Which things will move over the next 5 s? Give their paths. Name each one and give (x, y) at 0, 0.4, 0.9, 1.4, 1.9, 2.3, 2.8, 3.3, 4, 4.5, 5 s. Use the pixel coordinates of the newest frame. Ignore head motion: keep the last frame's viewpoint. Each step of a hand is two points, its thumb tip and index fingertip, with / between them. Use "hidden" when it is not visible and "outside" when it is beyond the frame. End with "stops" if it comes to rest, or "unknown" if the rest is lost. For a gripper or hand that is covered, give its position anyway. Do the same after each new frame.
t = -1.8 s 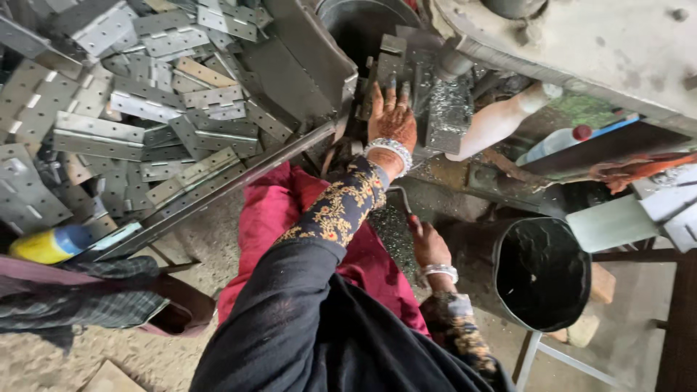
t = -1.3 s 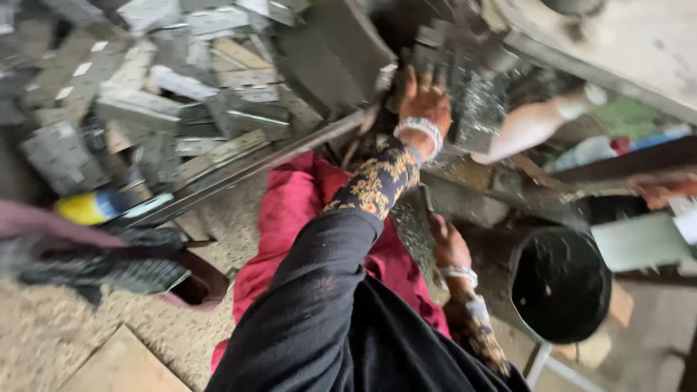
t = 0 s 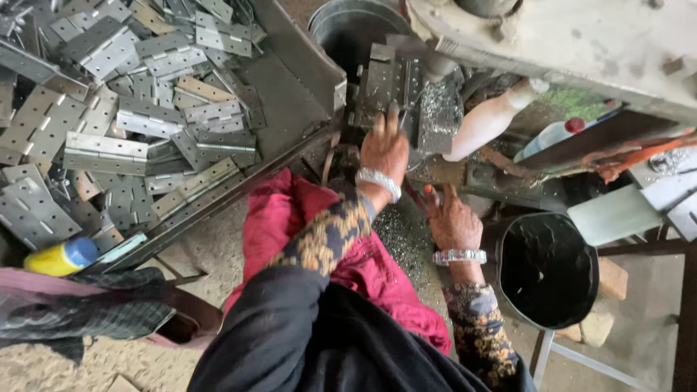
metal lever handle: (417, 197) (413, 200) (409, 216) (411, 209) (408, 211) (422, 216) (418, 197) (412, 216) (415, 209) (419, 208) (420, 199)
grey steel hinge: (401, 89) (400, 76) (393, 76) (391, 72) (395, 76) (405, 93) (403, 83) (405, 77) (399, 87) (399, 77) (392, 90)
left hand: (399, 145)/(398, 137) (404, 132)/(396, 116) (404, 125)/(399, 113) (401, 119)/(400, 106) (402, 119)/(403, 97) (421, 144)/(427, 129) (406, 143)/(400, 140) (407, 130)/(402, 126) (401, 126)/(404, 105) (406, 118)/(404, 110) (274, 122)/(266, 107)
right hand: (427, 187)/(445, 183) (420, 201)/(434, 205) (418, 211)/(428, 219) (414, 211)/(425, 221) (418, 217)/(432, 219) (438, 189)/(450, 185) (429, 198)/(442, 197) (423, 218)/(433, 217) (423, 220)/(427, 215) (431, 217)/(437, 219) (435, 201)/(446, 202)

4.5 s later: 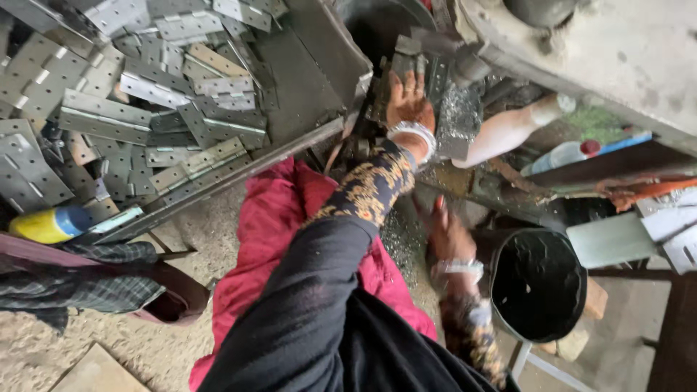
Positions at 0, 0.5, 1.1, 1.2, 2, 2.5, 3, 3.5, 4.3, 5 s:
grey steel hinge: (423, 74) (416, 87) (416, 87) (416, 87) hidden hidden hidden hidden hidden hidden
brass-tinted steel hinge: (215, 65) (215, 65) (205, 53) (198, 53) (429, 89) (422, 79) (426, 64) (418, 80) (424, 78) (434, 84)
left hand: (423, 118)/(421, 109) (287, 105)/(280, 88) (216, 77)/(222, 64) (214, 80)/(216, 71) (414, 153)/(408, 144) (413, 135)/(407, 129) (412, 134)/(411, 121) (414, 127)/(414, 114) (423, 106)/(420, 101) (436, 131)/(430, 110)
right hand: (434, 221)/(438, 223) (441, 205)/(450, 207) (434, 210)/(444, 210) (432, 212)/(444, 211) (428, 202)/(442, 209) (424, 212)/(433, 216) (421, 215)/(428, 217) (425, 215)/(430, 222) (420, 219)/(428, 230) (450, 191)/(457, 193)

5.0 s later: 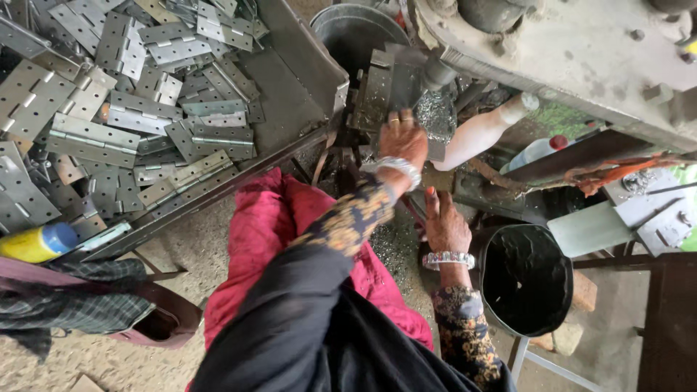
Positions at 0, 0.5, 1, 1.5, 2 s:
metal lever handle: (416, 215) (413, 203) (401, 208) stops
brass-tinted steel hinge: (405, 87) (405, 76) (403, 73) (402, 80) (397, 86)
left hand: (414, 132)/(407, 113) (403, 134)/(397, 135) (401, 139)/(396, 138) (396, 129)/(396, 118) (393, 121)/(389, 117)
right hand: (431, 189)/(441, 191) (422, 201)/(434, 201) (412, 210)/(421, 223) (407, 216)/(417, 225) (415, 212)/(423, 221)

